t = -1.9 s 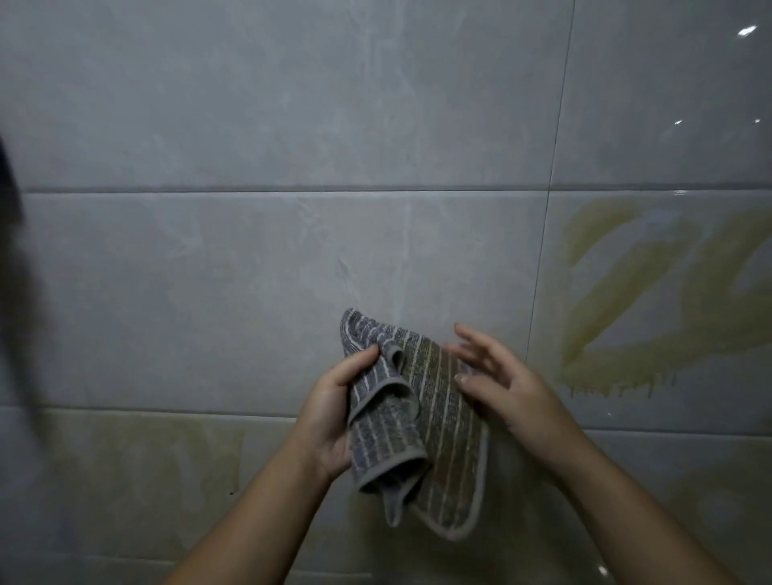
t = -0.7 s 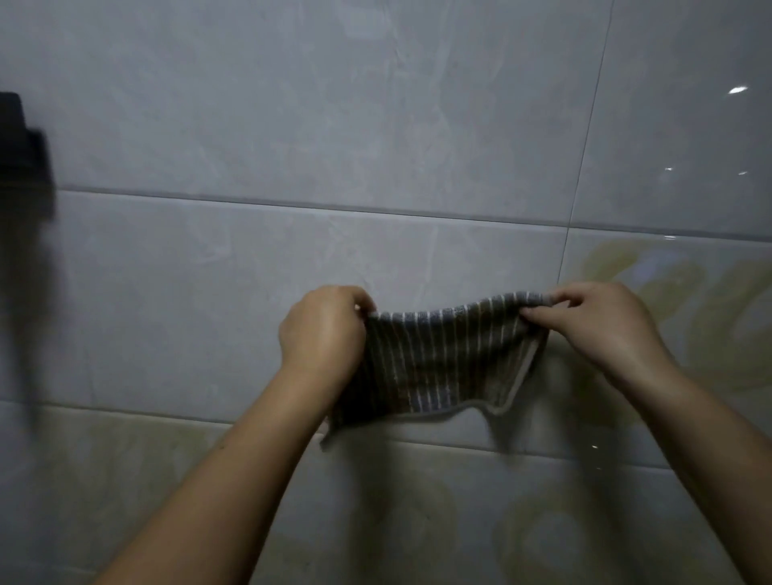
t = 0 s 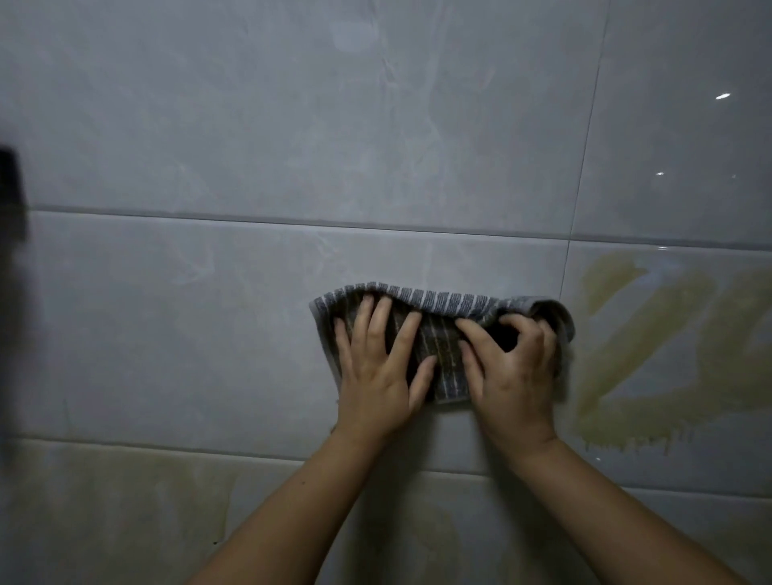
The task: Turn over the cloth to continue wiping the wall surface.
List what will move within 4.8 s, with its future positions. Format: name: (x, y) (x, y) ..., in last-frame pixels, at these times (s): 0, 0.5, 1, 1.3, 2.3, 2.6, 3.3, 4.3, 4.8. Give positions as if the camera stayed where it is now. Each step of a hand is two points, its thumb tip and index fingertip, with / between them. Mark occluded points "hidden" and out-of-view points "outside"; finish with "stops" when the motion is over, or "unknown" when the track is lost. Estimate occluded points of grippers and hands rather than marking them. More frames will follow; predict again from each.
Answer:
gray striped cloth: (440, 344) (434, 323) (431, 337) (418, 285) (381, 412) (298, 380) (96, 373) (365, 419) (523, 410)
left hand: (427, 349)/(412, 309) (420, 327)/(405, 276) (420, 329)/(409, 283) (402, 276)/(393, 230) (365, 407)/(360, 363) (278, 370)/(268, 326) (89, 362)/(68, 320) (350, 411)/(341, 368) (506, 396)/(502, 349)
right hand: (472, 336)/(471, 313) (472, 325)/(460, 276) (445, 339)/(463, 291) (435, 281)/(452, 229) (393, 420)/(394, 374) (309, 384)/(312, 339) (112, 376)/(108, 332) (385, 423)/(382, 384) (537, 407)/(538, 364)

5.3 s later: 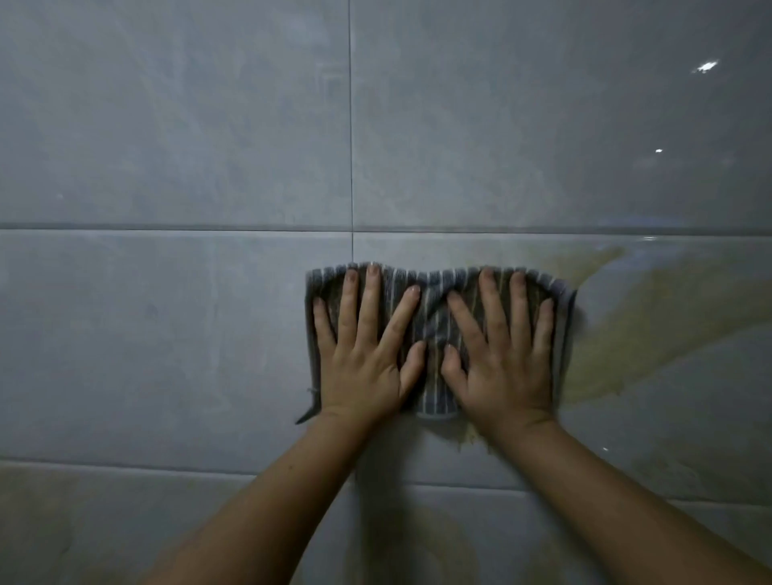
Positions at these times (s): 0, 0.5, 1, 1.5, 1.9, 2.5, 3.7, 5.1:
gray striped cloth: (434, 340) (499, 308) (576, 320) (623, 300) (698, 288) outside (506, 401) (756, 469)
left hand: (417, 335)/(405, 283) (479, 311)/(469, 256) (560, 315)/(555, 261) (614, 306)/(613, 249) (697, 292)/(691, 227) outside (481, 402)/(474, 350) (725, 473)/(728, 422)
right hand: (451, 340)/(457, 285) (510, 315)/(528, 261) (589, 316)/(613, 260) (661, 301)/(675, 251) (732, 286)/(751, 230) outside (514, 397)/(529, 354) (763, 461)/outside

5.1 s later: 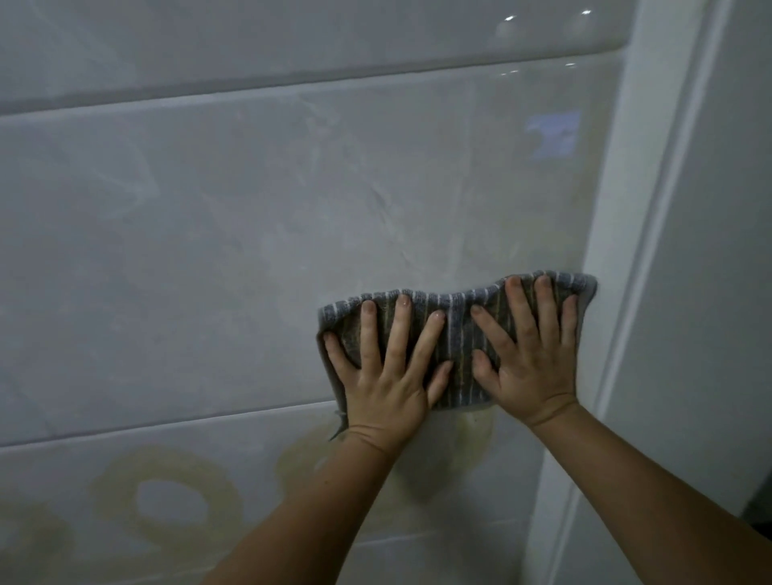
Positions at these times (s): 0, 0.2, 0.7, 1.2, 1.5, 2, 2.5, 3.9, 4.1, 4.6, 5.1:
gray striped cloth: (458, 349) (455, 312) (448, 335) (389, 310) (325, 359) (149, 409) (125, 424) (178, 469) (217, 488) (287, 479) (347, 462)
left hand: (442, 357)/(428, 308) (438, 305)/(422, 249) (427, 344)/(418, 293) (370, 316)/(357, 264) (307, 362)/(294, 316) (140, 412)/(116, 371) (120, 424)/(87, 386) (161, 493)/(128, 447) (203, 507)/(178, 464) (273, 500)/(254, 454) (343, 481)/(329, 435)
right hand: (474, 339)/(476, 294) (474, 290)/(480, 236) (464, 325)/(468, 281) (409, 304)/(414, 254) (346, 348)/(345, 304) (182, 396)/(176, 356) (154, 414)/(144, 375) (195, 479)/(182, 432) (238, 487)/(220, 456) (304, 478)/(297, 443) (364, 464)/(363, 431)

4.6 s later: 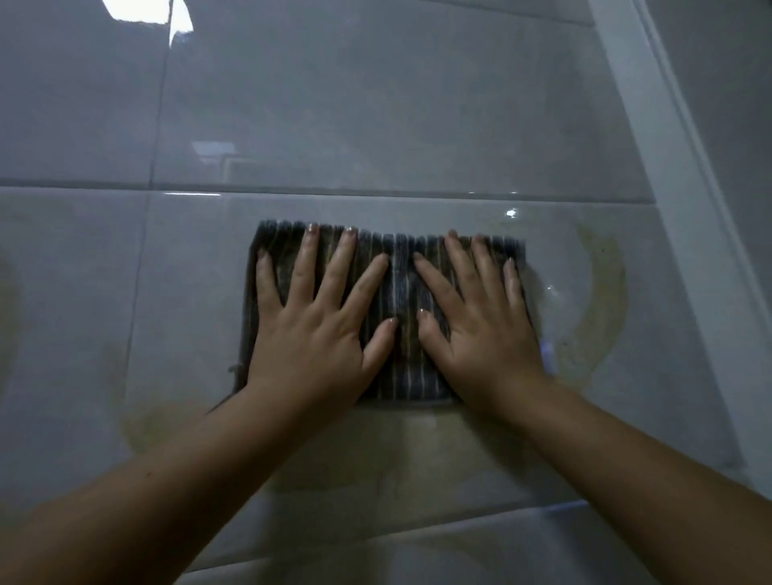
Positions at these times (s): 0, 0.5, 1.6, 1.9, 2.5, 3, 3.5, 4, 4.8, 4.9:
gray striped cloth: (398, 314) (472, 303) (587, 239) (590, 281) (382, 339) (223, 493) (193, 444) (402, 440) (586, 421) (621, 424)
left hand: (391, 310)/(373, 244) (476, 304)/(454, 245) (595, 236)/(576, 182) (595, 277)/(581, 218) (367, 338)/(355, 266) (210, 491)/(205, 401) (177, 451)/(166, 364) (374, 458)/(352, 376) (605, 428)/(570, 350) (633, 428)/(602, 349)
right hand: (422, 309)/(420, 248) (494, 306)/(489, 250) (607, 247)/(601, 201) (604, 288)/(603, 239) (405, 341)/(412, 276) (251, 487)/(246, 403) (218, 444)/(220, 365) (418, 435)/(424, 363) (614, 423)/(612, 362) (639, 424)/(638, 363)

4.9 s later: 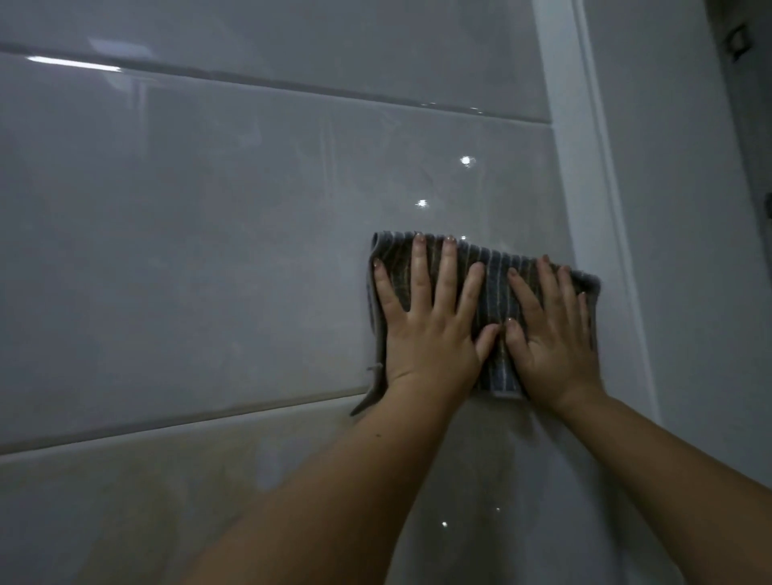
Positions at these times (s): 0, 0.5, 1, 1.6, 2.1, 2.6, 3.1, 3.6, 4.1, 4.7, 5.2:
gray striped cloth: (491, 320) (470, 239) (382, 325) outside outside outside outside outside outside outside outside
left hand: (496, 319)/(477, 251) (475, 245)/(458, 182) (370, 334)/(362, 267) outside outside outside outside outside outside outside outside
right hand: (509, 321)/(515, 269) (488, 248)/(499, 201) (404, 329)/(420, 273) outside outside outside outside outside outside outside outside

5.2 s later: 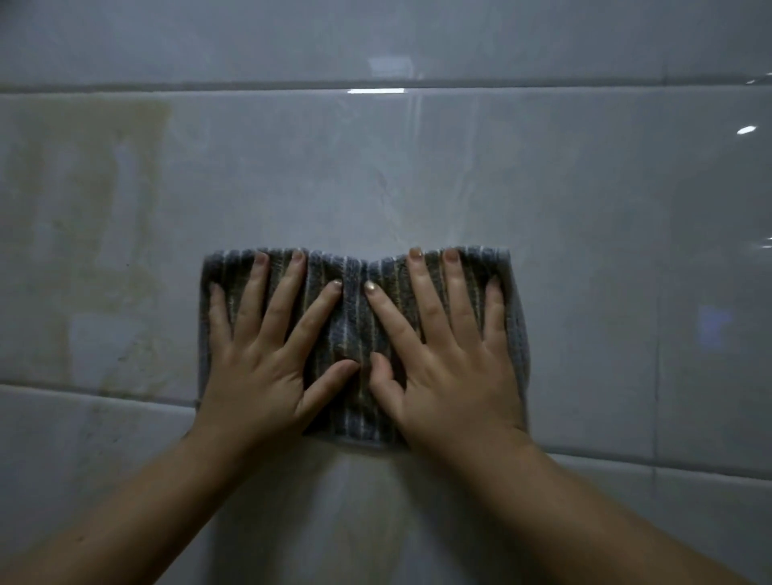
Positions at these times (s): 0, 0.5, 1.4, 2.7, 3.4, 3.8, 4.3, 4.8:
gray striped cloth: (362, 346) (489, 365) (213, 179) (71, 137) (133, 133) (45, 128) (20, 280) (109, 281)
left hand: (349, 351)/(330, 276) (478, 376)/(446, 298) (186, 186)/(182, 118) (29, 129)/(35, 61) (104, 131)/(108, 68) (6, 124)/(3, 60) (4, 279)/outside (78, 285)/(79, 222)
right hand: (383, 349)/(383, 282) (517, 367)/(514, 288) (213, 177)/(235, 112) (58, 128)/(94, 74) (118, 126)/(160, 69) (34, 122)/(42, 57) (45, 287)/(62, 225) (119, 288)/(141, 221)

